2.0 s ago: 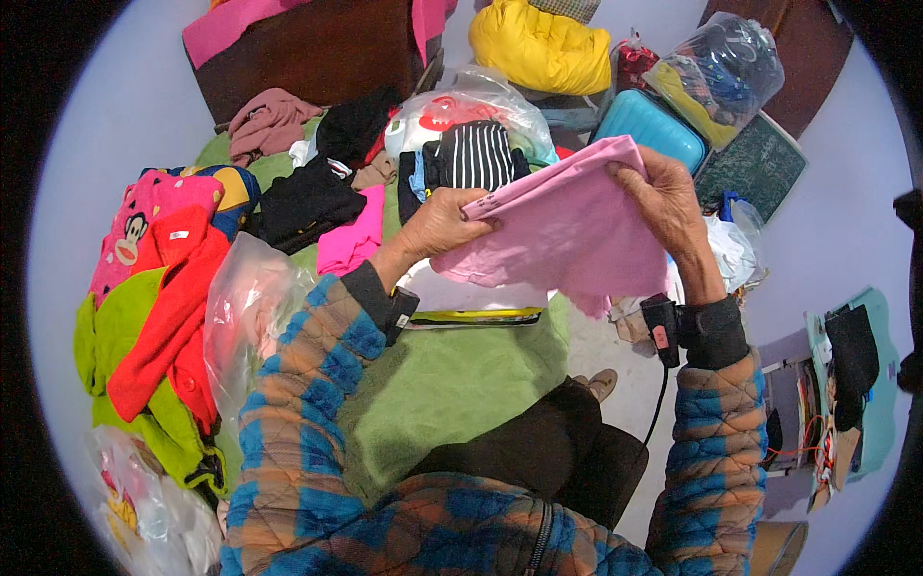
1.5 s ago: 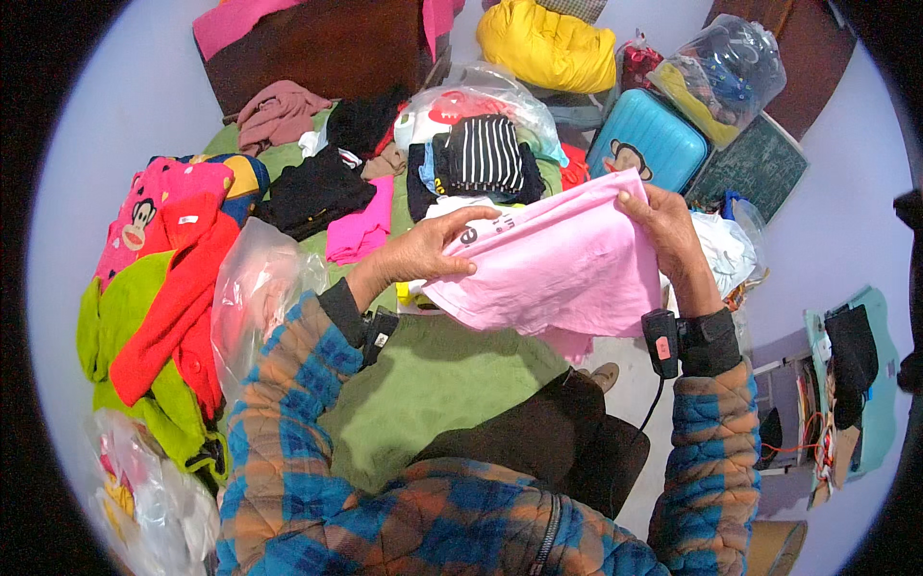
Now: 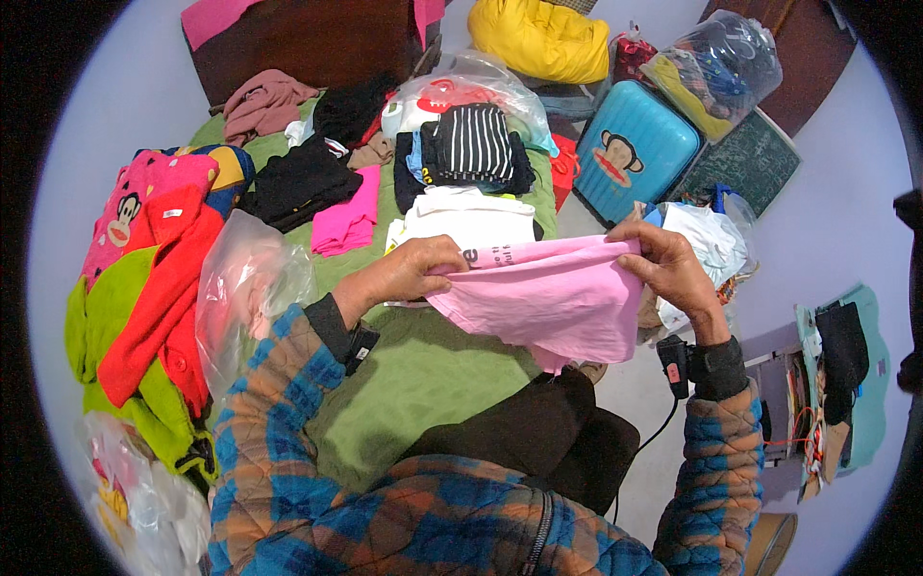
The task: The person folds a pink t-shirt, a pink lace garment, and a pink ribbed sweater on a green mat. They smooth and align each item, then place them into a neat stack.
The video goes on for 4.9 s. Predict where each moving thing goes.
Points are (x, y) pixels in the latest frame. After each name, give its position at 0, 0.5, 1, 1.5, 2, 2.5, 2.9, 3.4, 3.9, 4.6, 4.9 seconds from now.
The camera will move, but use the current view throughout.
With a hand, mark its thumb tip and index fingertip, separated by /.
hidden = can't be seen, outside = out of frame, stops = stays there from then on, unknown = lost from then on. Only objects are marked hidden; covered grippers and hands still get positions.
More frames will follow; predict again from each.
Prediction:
pink t-shirt with black lettering: (545, 295) (538, 299) (528, 304) (508, 308) (495, 311) (497, 147) (462, 239) (466, 202) (465, 242) stops
left hand: (446, 289)/(463, 272) (449, 273)/(445, 262) (444, 267)/(435, 261) (422, 263)/(416, 256) (414, 259)/(409, 251) (401, 97)/(398, 93) (408, 283)/(406, 273) (404, 180)/(398, 175) (411, 293)/(409, 284) (455, 246)/(451, 225) (452, 265)/(445, 231)
right hand: (619, 262)/(611, 240) (624, 271)/(621, 263) (618, 281)/(618, 281) (605, 296)/(613, 296) (594, 309)/(597, 299) (620, 141)/(612, 140) (533, 281)/(528, 264) (553, 200)/(549, 193) (535, 291)/(532, 274) (483, 240)/(485, 213) (495, 251)/(507, 225)

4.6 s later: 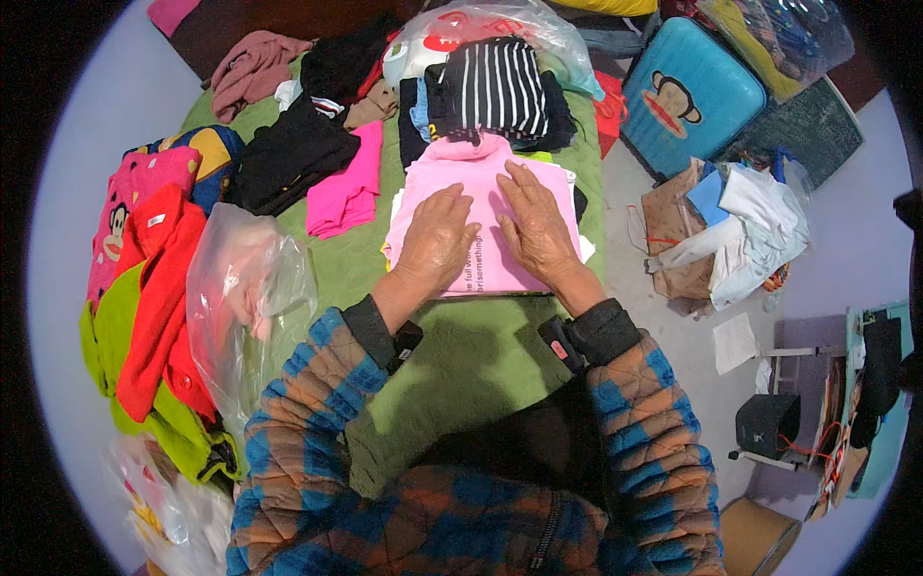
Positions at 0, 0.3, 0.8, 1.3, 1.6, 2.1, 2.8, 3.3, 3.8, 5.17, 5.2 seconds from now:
left hand: (472, 228)/(466, 201) (471, 245)/(461, 203) (472, 239)/(466, 202) (473, 221)/(471, 220) (398, 231)/(398, 234) (455, 307)/(444, 306) (489, 222)/(480, 223) (414, 392)/(417, 389) (411, 292)/(422, 300) (418, 262)/(417, 276) (421, 257)/(420, 271)
right hand: (507, 219)/(510, 184) (525, 224)/(540, 192) (540, 240)/(554, 206) (520, 269)/(526, 239) (522, 269)/(525, 237) (524, 259)/(529, 229) (516, 265)/(521, 235) (517, 266)/(522, 233) (483, 285)/(480, 267) (500, 260)/(498, 241) (506, 258)/(504, 239)

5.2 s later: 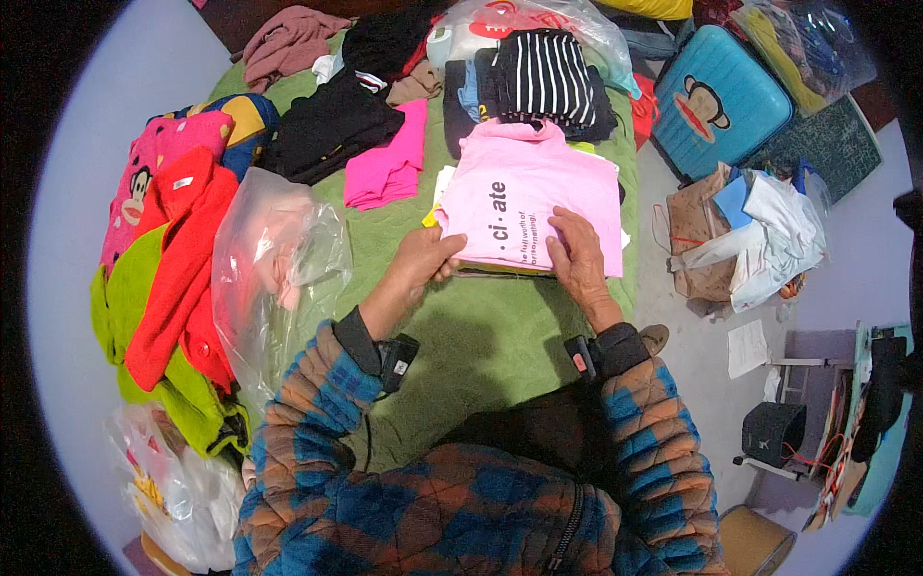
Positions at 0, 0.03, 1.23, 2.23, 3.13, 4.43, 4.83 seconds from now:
left hand: (464, 237)/(461, 251) (468, 232)/(464, 246) (529, 231)/(518, 185) (462, 243)/(440, 208) (370, 444)/(345, 421) (370, 430)/(348, 409) (363, 422)/(343, 404)
right hand: (545, 241)/(545, 222) (550, 240)/(550, 221) (553, 203)/(568, 175) (647, 359)/(639, 358) (605, 358)/(595, 337) (537, 302)/(542, 303) (586, 332)/(577, 315)

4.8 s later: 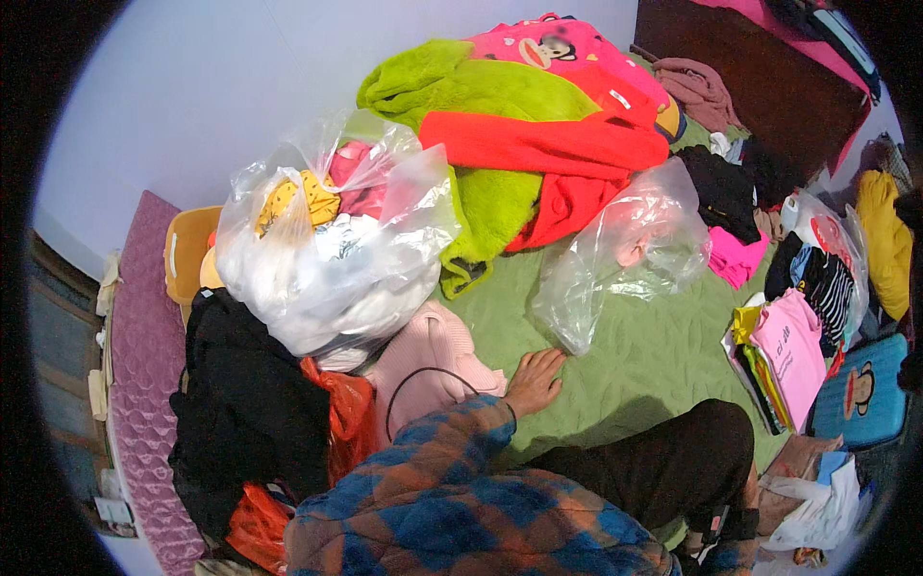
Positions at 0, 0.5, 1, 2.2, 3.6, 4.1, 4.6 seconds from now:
pale pink lace garment: (642, 228) (642, 228) (642, 228) (648, 284) (761, 440) (801, 422) (797, 436)
left hand: (558, 381)/(561, 355) (554, 380)/(557, 355) (611, 263)/(610, 254) (635, 214)/(649, 212) (801, 203)/(795, 205) (767, 137)/(771, 136) (762, 162)/(762, 151)
right hand: (740, 457)/(737, 445) (704, 440)/(693, 431) (677, 435)/(669, 438) (682, 426)/(670, 441) (833, 527)/(844, 513) unknown

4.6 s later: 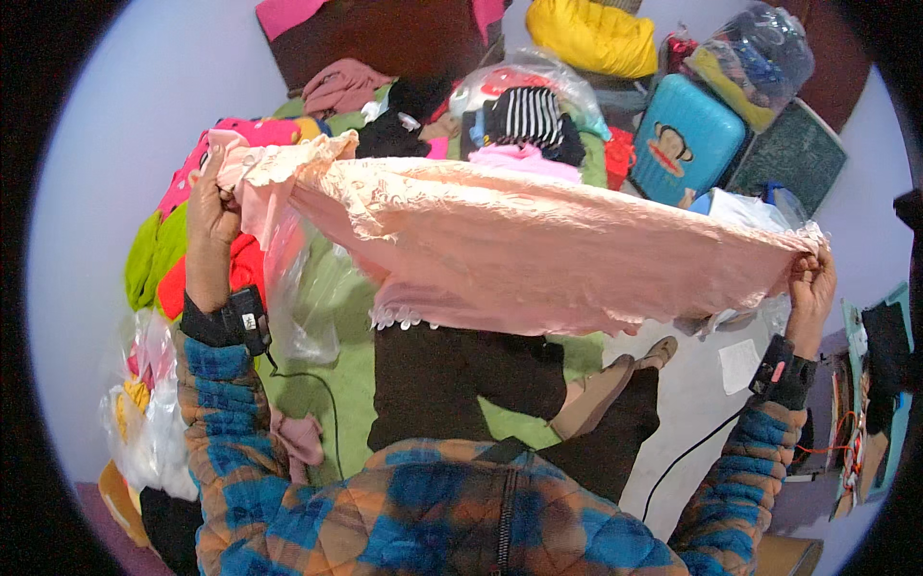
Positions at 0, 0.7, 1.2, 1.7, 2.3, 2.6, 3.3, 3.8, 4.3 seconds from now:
pale pink lace garment: (505, 245) (444, 293) (440, 275) (505, 234) (608, 145) (652, 179) (555, 402) stops
left hand: (228, 159)/(238, 146) (288, 181)/(297, 183) (303, 165)/(312, 166) (376, 122)/(366, 102) outside outside (445, 439)/(443, 426) (487, 434)/(508, 417) (468, 435)/(494, 410)
right hand: (816, 251)/(816, 247) (502, 325)/(508, 311) (514, 284)/(520, 297) (678, 172)/(666, 182) unknown

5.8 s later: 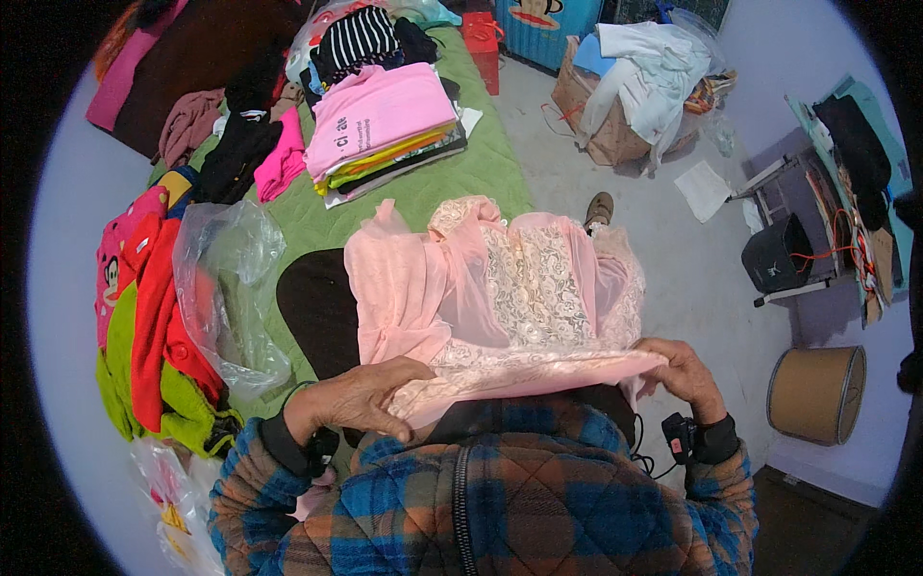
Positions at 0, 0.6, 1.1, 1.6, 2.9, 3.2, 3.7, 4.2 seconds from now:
pale pink lace garment: (493, 310) (543, 156) (517, 33) (529, 77) (543, 143) (537, 118) (531, 108) (538, 107)
left hand: (412, 440)/(433, 377) (330, 92)/(346, 81) unknown
right hand: (640, 366)/(630, 359) (762, 123)/(743, 125) outside (734, 18)/(725, 13) (740, 62)/(727, 78) (754, 60)/(739, 66) (767, 73)/(750, 67) (786, 43)/(771, 36)

